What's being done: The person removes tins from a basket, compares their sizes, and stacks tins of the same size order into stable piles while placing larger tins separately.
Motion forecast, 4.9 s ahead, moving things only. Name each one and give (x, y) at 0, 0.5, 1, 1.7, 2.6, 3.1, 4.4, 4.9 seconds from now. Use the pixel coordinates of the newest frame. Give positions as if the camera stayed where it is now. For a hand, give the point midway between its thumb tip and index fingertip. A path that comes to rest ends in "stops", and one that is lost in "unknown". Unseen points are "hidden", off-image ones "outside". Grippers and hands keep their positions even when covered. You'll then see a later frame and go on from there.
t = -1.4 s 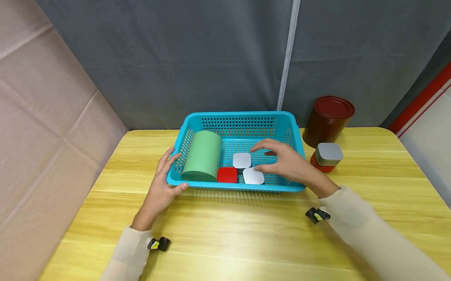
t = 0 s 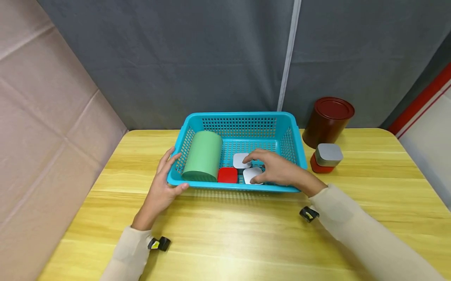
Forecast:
small silver square tin: (252, 176) (252, 176) (253, 176) (254, 176) (258, 166) (277, 155) (334, 145) (335, 146)
right hand: (247, 173) (249, 176) (252, 180) (252, 179) (259, 167) (276, 155) (337, 143) (338, 144)

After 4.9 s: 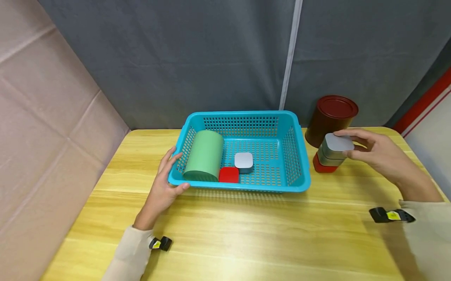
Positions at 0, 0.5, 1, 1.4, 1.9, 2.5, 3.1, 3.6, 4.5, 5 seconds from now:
right hand: (341, 143) (342, 143) (342, 142) (342, 142) (342, 143) (343, 138) (330, 132) (287, 137) (248, 142) (246, 142)

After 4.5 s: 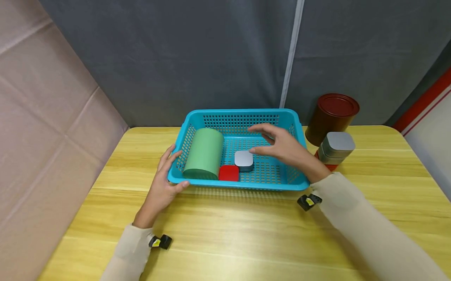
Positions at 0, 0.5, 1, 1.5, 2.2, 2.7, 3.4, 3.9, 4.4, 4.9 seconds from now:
small silver square tin: (244, 161) (244, 161) (244, 161) (244, 160) (244, 161) (245, 161) (245, 155) (248, 146) (257, 143) (285, 139)
right hand: (249, 140) (246, 140) (244, 151) (244, 158) (246, 159) (246, 159) (247, 152) (251, 143) (261, 141) (289, 136)

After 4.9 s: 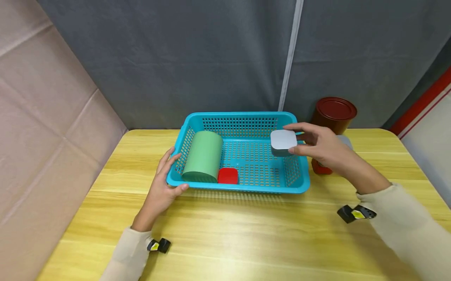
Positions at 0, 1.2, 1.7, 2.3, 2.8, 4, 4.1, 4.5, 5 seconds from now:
small silver square tin: (283, 142) (342, 134) stops
right hand: (287, 138) (351, 130) (354, 132) (355, 132) (356, 131) (309, 125) (300, 127) (266, 130) (242, 125)

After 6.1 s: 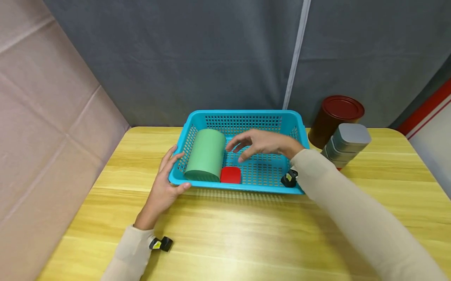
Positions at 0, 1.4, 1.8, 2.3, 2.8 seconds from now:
small red square tin: (231, 175) (231, 175) (232, 175) (234, 175) (237, 166)
right hand: (233, 156) (232, 173) (231, 174) (233, 176) (236, 165)

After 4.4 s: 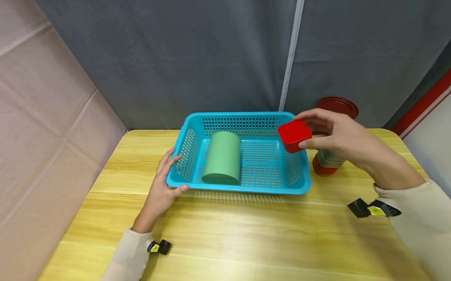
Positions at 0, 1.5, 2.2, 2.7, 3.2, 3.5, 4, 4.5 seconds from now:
small red square tin: (295, 135) (362, 124) stops
right hand: (297, 130) (369, 121) (369, 122) (370, 122) (373, 121) (379, 117) (380, 104) (339, 116)

